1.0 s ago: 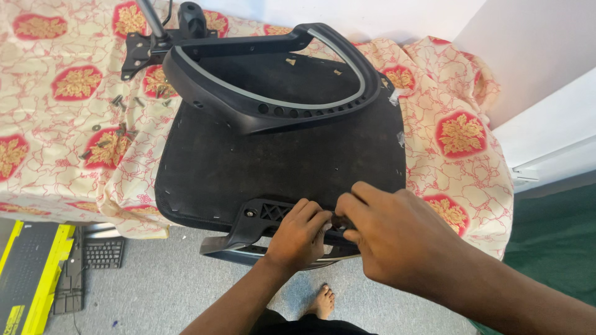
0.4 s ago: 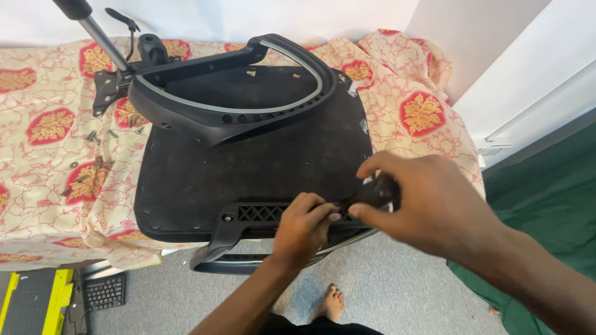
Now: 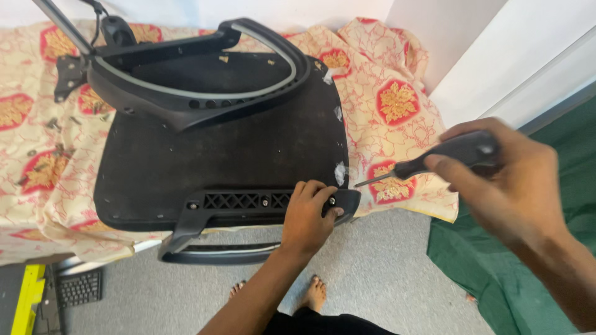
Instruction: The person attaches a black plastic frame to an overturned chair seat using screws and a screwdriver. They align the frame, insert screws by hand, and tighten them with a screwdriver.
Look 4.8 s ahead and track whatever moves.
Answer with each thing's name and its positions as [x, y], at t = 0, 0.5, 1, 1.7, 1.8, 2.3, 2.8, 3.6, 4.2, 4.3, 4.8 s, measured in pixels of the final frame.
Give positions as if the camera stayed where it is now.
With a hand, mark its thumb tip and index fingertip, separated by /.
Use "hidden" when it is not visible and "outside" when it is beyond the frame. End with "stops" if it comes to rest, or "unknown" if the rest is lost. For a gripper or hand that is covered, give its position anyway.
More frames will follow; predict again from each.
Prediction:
black-handled screwdriver: [438, 158] [411, 176] [383, 169] [366, 168] [365, 170] [369, 180] [362, 177] [363, 181] [369, 183] [369, 183] [371, 179]
left hand: [342, 212]/[336, 188] [337, 204]/[331, 193] [335, 201]/[331, 197] [342, 204]/[333, 197] [342, 201]/[334, 199] [345, 206]/[338, 197] [339, 203]/[338, 200] [339, 199]/[335, 199] [339, 201]/[332, 200] [338, 201]/[333, 199] [342, 201]/[327, 203]
right hand: [437, 164]/[449, 144] [412, 181]/[417, 160] [375, 181]/[385, 158] [343, 169]/[378, 167] [341, 173]/[365, 158] [375, 197]/[363, 176] [366, 199]/[353, 174] [371, 204]/[357, 180] [369, 202]/[362, 174] [376, 199]/[363, 179] [366, 195]/[379, 172]

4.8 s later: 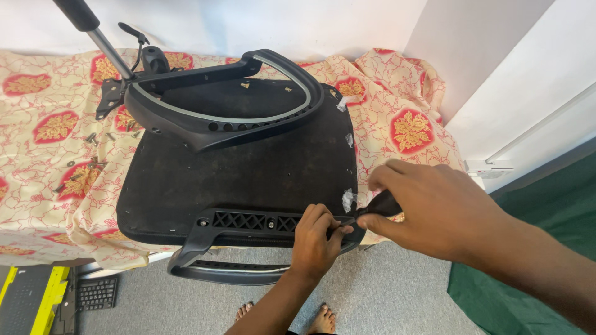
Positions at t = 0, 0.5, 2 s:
black-handled screwdriver: [377, 207] [383, 219] [371, 203]
right hand: [370, 221]/[386, 201] [369, 225]/[405, 217] [364, 218]/[377, 192]

